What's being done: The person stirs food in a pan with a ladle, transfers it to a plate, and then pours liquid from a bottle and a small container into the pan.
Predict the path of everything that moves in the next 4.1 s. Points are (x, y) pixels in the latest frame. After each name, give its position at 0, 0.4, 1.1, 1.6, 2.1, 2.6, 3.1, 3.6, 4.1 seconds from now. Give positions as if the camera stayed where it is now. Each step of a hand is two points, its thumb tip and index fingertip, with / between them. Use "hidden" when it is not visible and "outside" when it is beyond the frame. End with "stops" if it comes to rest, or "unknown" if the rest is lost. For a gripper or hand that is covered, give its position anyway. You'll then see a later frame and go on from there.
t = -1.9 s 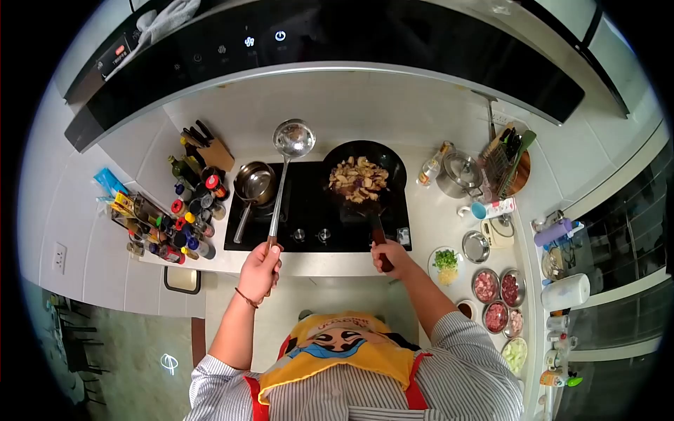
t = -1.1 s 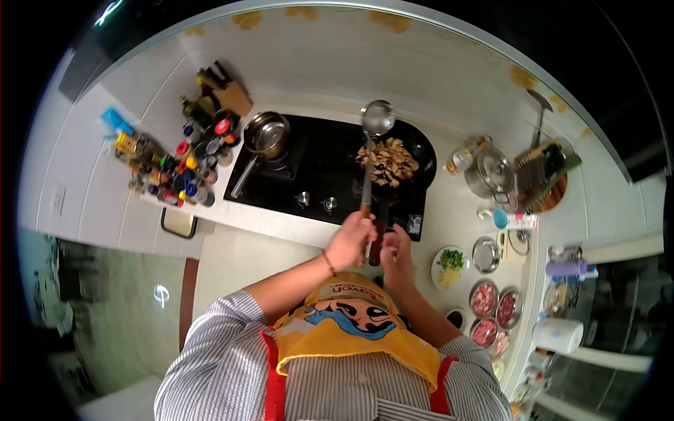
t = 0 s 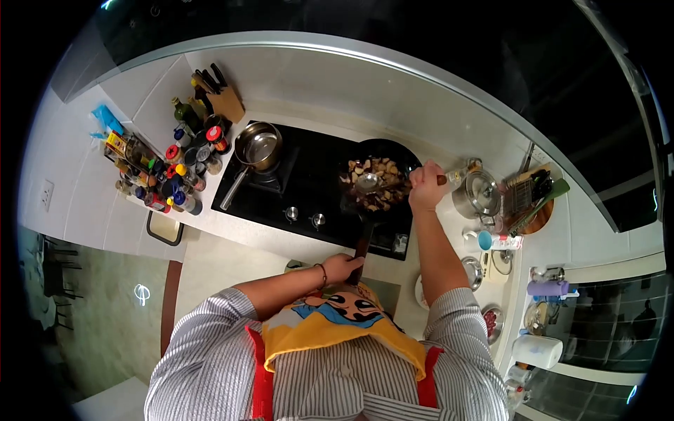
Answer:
steel ladle with wooden handle: (379, 183) (403, 189) (385, 176) (399, 195) (405, 174) (383, 173) (389, 169) (399, 180) (404, 189)
right hand: (430, 161)/(427, 178) (458, 172)/(455, 189) (437, 156)/(436, 166) (443, 168)/(444, 185) (446, 156)/(446, 170) (422, 150)/(427, 169) (440, 152)/(436, 170) (439, 154)/(437, 170) (441, 158)/(443, 176)

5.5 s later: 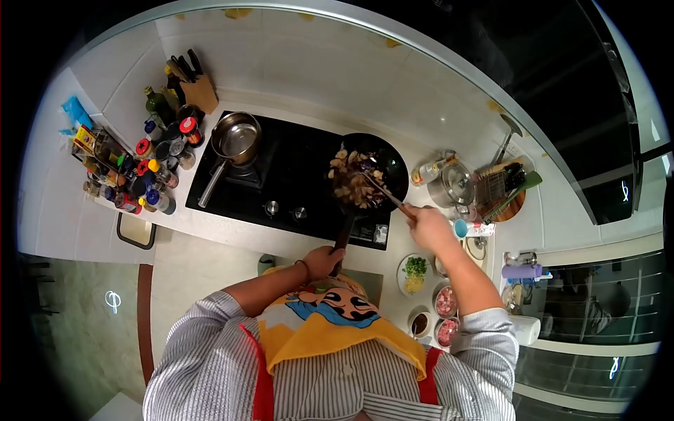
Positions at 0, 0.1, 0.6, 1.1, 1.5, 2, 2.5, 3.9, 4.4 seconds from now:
steel ladle with wooden handle: (376, 186) (387, 188) (379, 177) (390, 184) (376, 186) (400, 168) (389, 192) (389, 192) (383, 176)
right hand: (413, 220)/(407, 207) (434, 225)/(427, 210) (406, 213)/(403, 199) (421, 223)/(415, 207) (413, 222)/(407, 205) (421, 207)/(419, 194) (430, 230)/(420, 215) (433, 232)/(426, 215) (407, 211)/(404, 196)

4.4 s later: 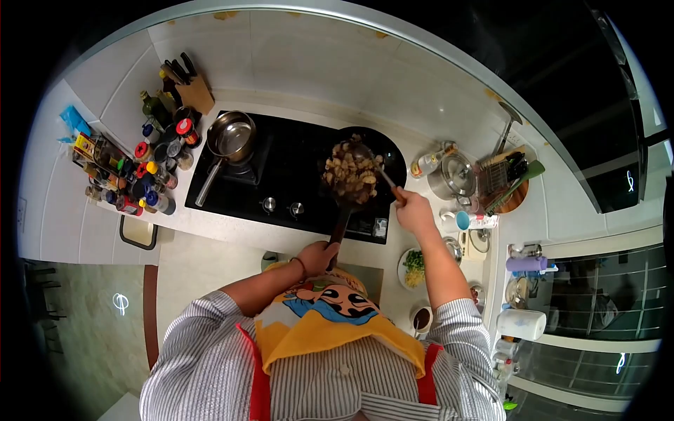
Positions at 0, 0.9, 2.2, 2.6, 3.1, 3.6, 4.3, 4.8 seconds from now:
steel ladle with wooden handle: (377, 168) (389, 165) (369, 183) (388, 182) (387, 177) (379, 195) (381, 188) (380, 187)
right hand: (402, 203)/(400, 188) (417, 211)/(413, 193) (408, 221)/(400, 205) (426, 222)/(416, 205) (410, 218)/(405, 202) (419, 237)/(411, 221) (423, 240)/(416, 221) (423, 238)/(416, 220)

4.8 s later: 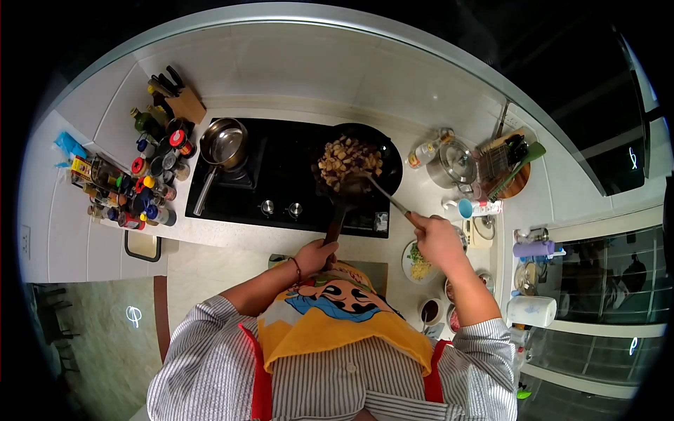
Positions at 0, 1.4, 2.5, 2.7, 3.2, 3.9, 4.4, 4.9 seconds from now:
steel ladle with wooden handle: (373, 182) (370, 162) (385, 172) (384, 154) (383, 158) (390, 184) (384, 170) (394, 168)
right hand: (421, 231)/(413, 213) (415, 212)/(405, 192) (424, 130)/(420, 142) (438, 124)/(431, 135) (392, 140)/(391, 147) (420, 155)/(414, 171) (419, 150)/(418, 167) (424, 160)/(421, 175)

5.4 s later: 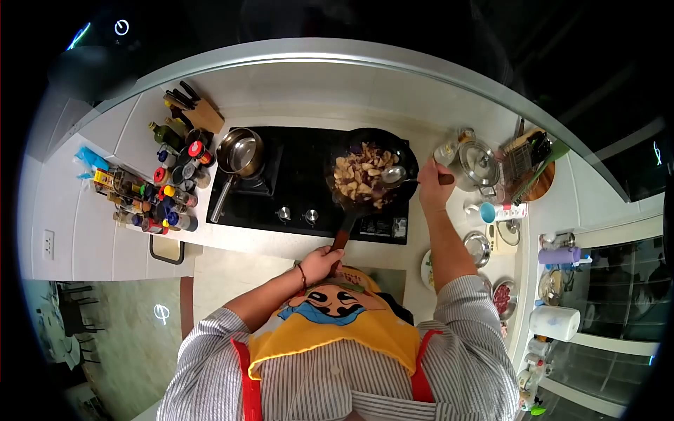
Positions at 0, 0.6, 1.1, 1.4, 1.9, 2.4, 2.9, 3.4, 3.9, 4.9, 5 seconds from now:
steel ladle with wooden handle: (402, 177) (379, 166) (371, 181) (380, 188) (390, 188) (389, 176) (373, 178) (355, 183) (364, 171) (379, 174) (374, 180)
right hand: (429, 161)/(428, 177) (422, 146)/(423, 160) (425, 160)/(427, 177) (422, 169)/(424, 182) (419, 164)/(424, 180) (434, 158)/(434, 172) (410, 161)/(415, 177) (392, 160)/(397, 174) (402, 146)/(410, 165) (399, 139)/(407, 156) (397, 139)/(404, 156)

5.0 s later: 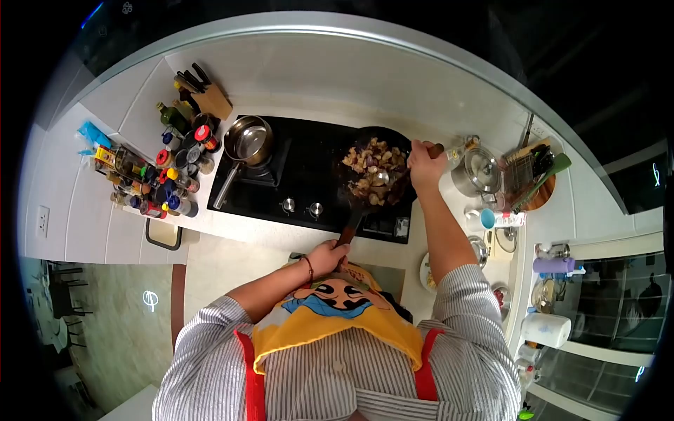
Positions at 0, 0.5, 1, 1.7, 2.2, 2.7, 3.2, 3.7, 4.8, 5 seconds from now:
steel ladle with wooden handle: (389, 177) (394, 185) (375, 180) (372, 170) (383, 185) (403, 185) (394, 156) (380, 186) (409, 163) (390, 182)
left hand: (350, 245)/(348, 254) (350, 245)/(348, 254) (347, 244)/(345, 255) (318, 222)/(309, 211) (323, 214)/(319, 204) (346, 242)/(347, 251) stops
right hand: (414, 139)/(419, 156) (422, 135)/(426, 152) (425, 204)/(411, 206) (413, 211)/(410, 190) (441, 223)/(435, 206) (456, 221)/(447, 201) (430, 193)/(428, 179) (431, 222)/(423, 205) (434, 205)/(429, 192) (429, 216)/(422, 200)

